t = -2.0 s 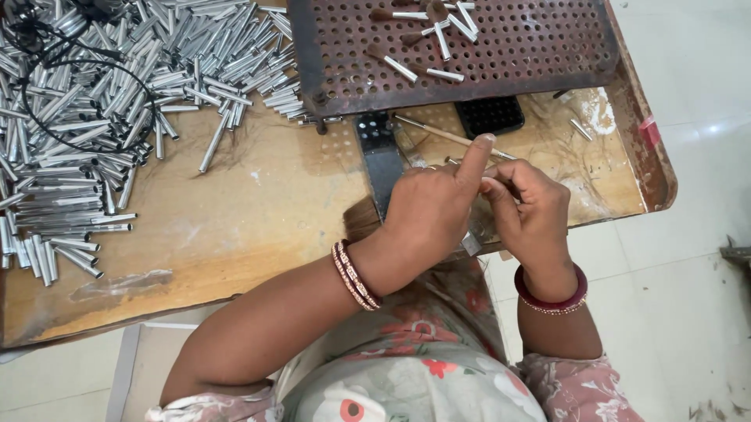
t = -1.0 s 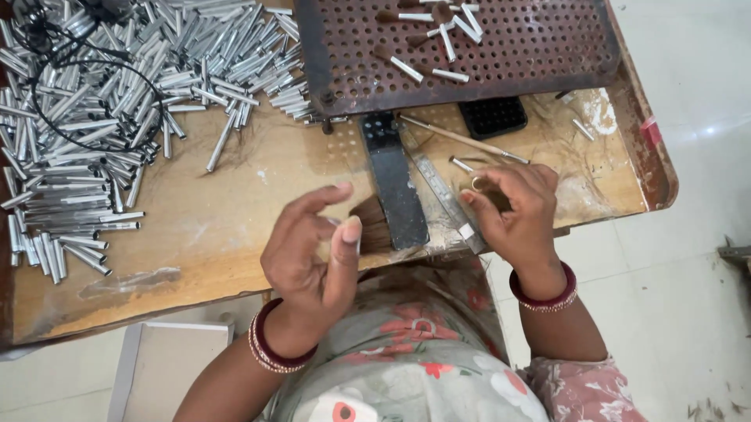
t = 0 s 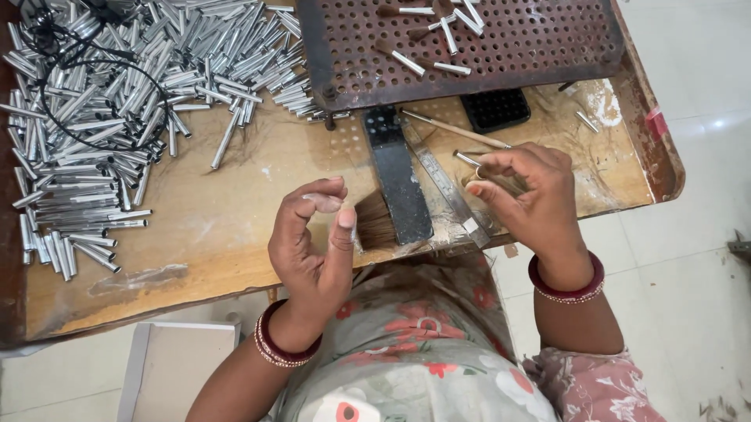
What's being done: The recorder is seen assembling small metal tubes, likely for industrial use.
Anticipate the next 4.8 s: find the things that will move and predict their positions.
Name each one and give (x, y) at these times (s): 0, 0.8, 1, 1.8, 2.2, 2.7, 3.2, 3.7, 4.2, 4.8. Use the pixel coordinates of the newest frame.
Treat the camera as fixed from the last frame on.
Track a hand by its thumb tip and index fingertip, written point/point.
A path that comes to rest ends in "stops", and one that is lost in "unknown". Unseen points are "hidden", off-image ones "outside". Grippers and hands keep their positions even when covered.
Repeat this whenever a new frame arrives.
silver metal tube: hidden hidden hidden hidden hidden (454, 258) (455, 264) (440, 263) (445, 272) (430, 260)
tuft of brown bristles: hidden (481, 234) (480, 242) (492, 236) (495, 235) (478, 254) (477, 267) (477, 262) (476, 270) hidden
left hand: (347, 212)/(334, 205) (475, 251)/(466, 229) (471, 248)/(465, 247) (258, 122)/(263, 114) (250, 143)/(245, 128) (429, 265)/(441, 248) (438, 264)/(440, 256) (422, 264)/(423, 254) (436, 277)/(432, 268) (426, 274)/(428, 259)
right hand: (466, 185)/(485, 161) (516, 237)/(506, 228) (516, 255)/(497, 231) (514, 232)/(520, 225) (517, 233)/(521, 224) (501, 252)/(488, 243) (483, 264)/(484, 255) (475, 326)/(487, 234) (491, 357)/(502, 250) (446, 283)/(453, 261)

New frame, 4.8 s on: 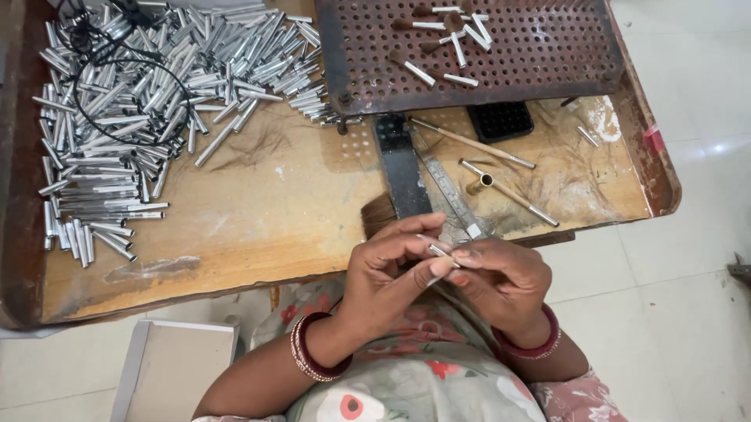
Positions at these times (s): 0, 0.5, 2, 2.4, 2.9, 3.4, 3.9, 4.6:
wooden rod with metal tips: (509, 192) (490, 261) (513, 182) stops
silver metal tube: (442, 253) (393, 219) (456, 284) (459, 283) (467, 279) (499, 266) (507, 240) hidden
tuft of brown bristles: hidden hidden (437, 265) (442, 263) (462, 257) (489, 250) (490, 225) hidden
left hand: (439, 265)/(441, 250) (392, 229)/(391, 221) (433, 262)/(436, 264) (441, 268)/(440, 258) (465, 285)/(460, 281) (464, 317)/(455, 293) (464, 302)/(461, 283) (399, 262)/(356, 190)
right hand: (456, 276)/(464, 255) (486, 256)/(501, 247) (455, 294)/(461, 274) (456, 290)/(467, 275) (462, 311)/(470, 286) (508, 271)/(509, 264) (514, 246)/(520, 238) (425, 243)/(433, 228)

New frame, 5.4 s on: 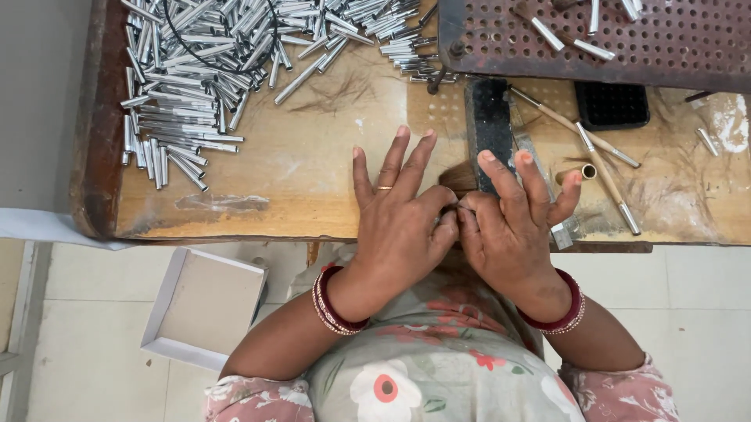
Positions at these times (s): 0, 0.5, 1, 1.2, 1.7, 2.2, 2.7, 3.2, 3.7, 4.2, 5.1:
tuft of brown bristles: hidden hidden (599, 211) (587, 175) hidden hidden hidden hidden hidden (599, 188) (558, 239)
left hand: (449, 219)/(446, 204) (514, 241)/(504, 240) (482, 197)/(482, 199) (576, 194)/(592, 96) (554, 179)/(611, 120) (527, 194)/(528, 126) (442, 162)/(429, 173) (435, 167)/(427, 161) (436, 167)/(424, 157) (510, 195)/(502, 167) (554, 236)/(549, 241)
right hand: (466, 203)/(473, 204) (524, 241)/(534, 242) (615, 213)/(610, 208) (607, 174)/(606, 173) (589, 173)/(598, 162) (553, 203)/(615, 148) (556, 179)/(586, 168) (555, 174)/(585, 166) (558, 171)/(588, 156) (621, 185)/(613, 182) (556, 241)/(565, 238)

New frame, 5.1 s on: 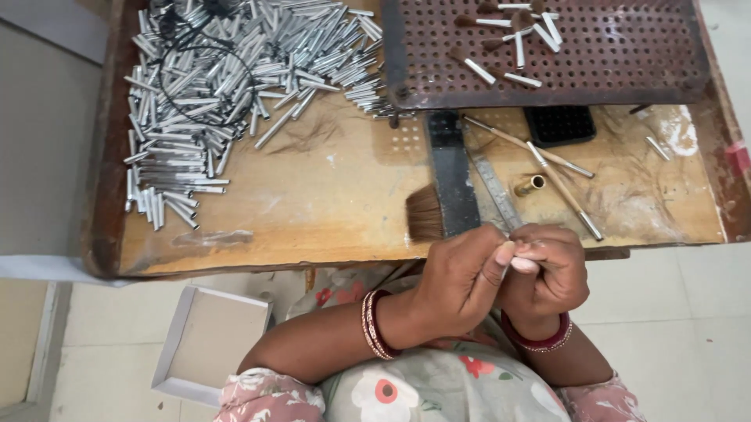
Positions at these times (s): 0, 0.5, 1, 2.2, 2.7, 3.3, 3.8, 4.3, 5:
wooden rod with metal tips: (564, 191) (564, 191) (564, 191) (564, 191) (564, 191) (564, 191) (569, 193) (502, 258) (547, 181)
silver metal tube: hidden hidden hidden (497, 264) (490, 260) (500, 271) (442, 220) (436, 219) (487, 269)
tuft of brown bristles: (513, 249) (566, 240) (562, 232) (517, 269) (519, 265) hidden hidden hidden hidden
left hand: (502, 245)/(501, 250) (386, 117)/(383, 109) (332, 126)/(318, 111) (476, 264)/(490, 251) (479, 259)/(480, 252) (482, 274)/(490, 263) (441, 227)/(440, 223) (439, 226)/(439, 221) (492, 283)/(484, 263)
right hand: (513, 251)/(525, 247) (589, 249)/(591, 235) (582, 236)/(582, 231) (519, 266)/(527, 260) (525, 288)/(541, 251) (513, 294)/(523, 253) (569, 200)/(588, 196) (510, 260)/(522, 256) (488, 286)/(502, 267)

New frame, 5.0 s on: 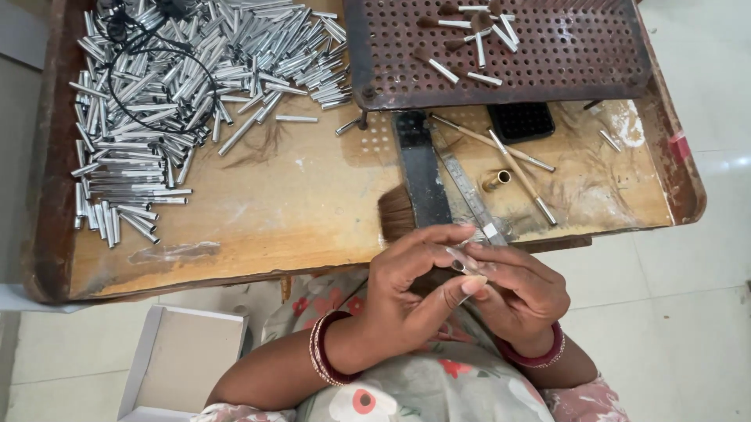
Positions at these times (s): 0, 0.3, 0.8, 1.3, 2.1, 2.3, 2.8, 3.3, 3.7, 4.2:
silver metal tube: (467, 268) (472, 283) (470, 283) (487, 282) (514, 269) (513, 267) (472, 274) hidden hidden hidden
tuft of brown bristles: hidden (453, 263) (453, 265) (481, 262) (497, 251) (499, 250) (469, 252) hidden hidden hidden
left hand: (473, 282)/(464, 263) (455, 266)/(454, 268) (449, 255)/(455, 261) (482, 290)/(478, 288) (484, 312)/(460, 298) (486, 312)/(460, 297) (469, 275)/(468, 280) (407, 268)/(401, 202) (425, 263)/(390, 186) (386, 260)/(382, 222)
right hand: (468, 285)/(480, 265) (474, 293)/(486, 275) (471, 294)/(484, 282) (477, 311)/(502, 290) (519, 273)/(517, 264) (518, 275)/(517, 264) (466, 324)/(467, 307) (499, 140)/(523, 100) (442, 242)/(453, 225) (405, 236)/(410, 234)

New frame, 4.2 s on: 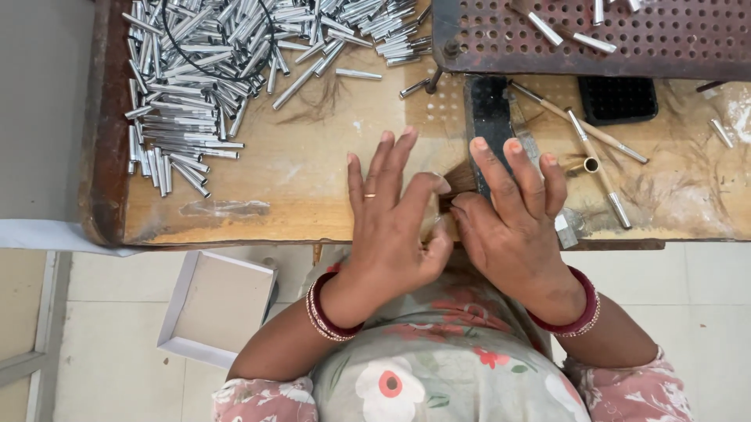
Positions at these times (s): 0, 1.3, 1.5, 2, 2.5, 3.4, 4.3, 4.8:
tuft of brown bristles: hidden (512, 230) (494, 217) (527, 238) (583, 160) (581, 157) hidden hidden
left hand: (437, 225)/(439, 185) (516, 239)/(509, 241) (473, 216)/(471, 226) (536, 248)/(525, 255) (575, 221)/(596, 156) (522, 180)/(525, 121) (428, 169)/(410, 151) (434, 170)/(418, 155)
right hand: (458, 204)/(464, 201) (514, 243)/(527, 228) (581, 238)/(588, 228) (535, 254)/(541, 241) (600, 153)/(604, 152) (623, 171)/(670, 152) (555, 163)/(586, 156) (545, 165)/(574, 157)

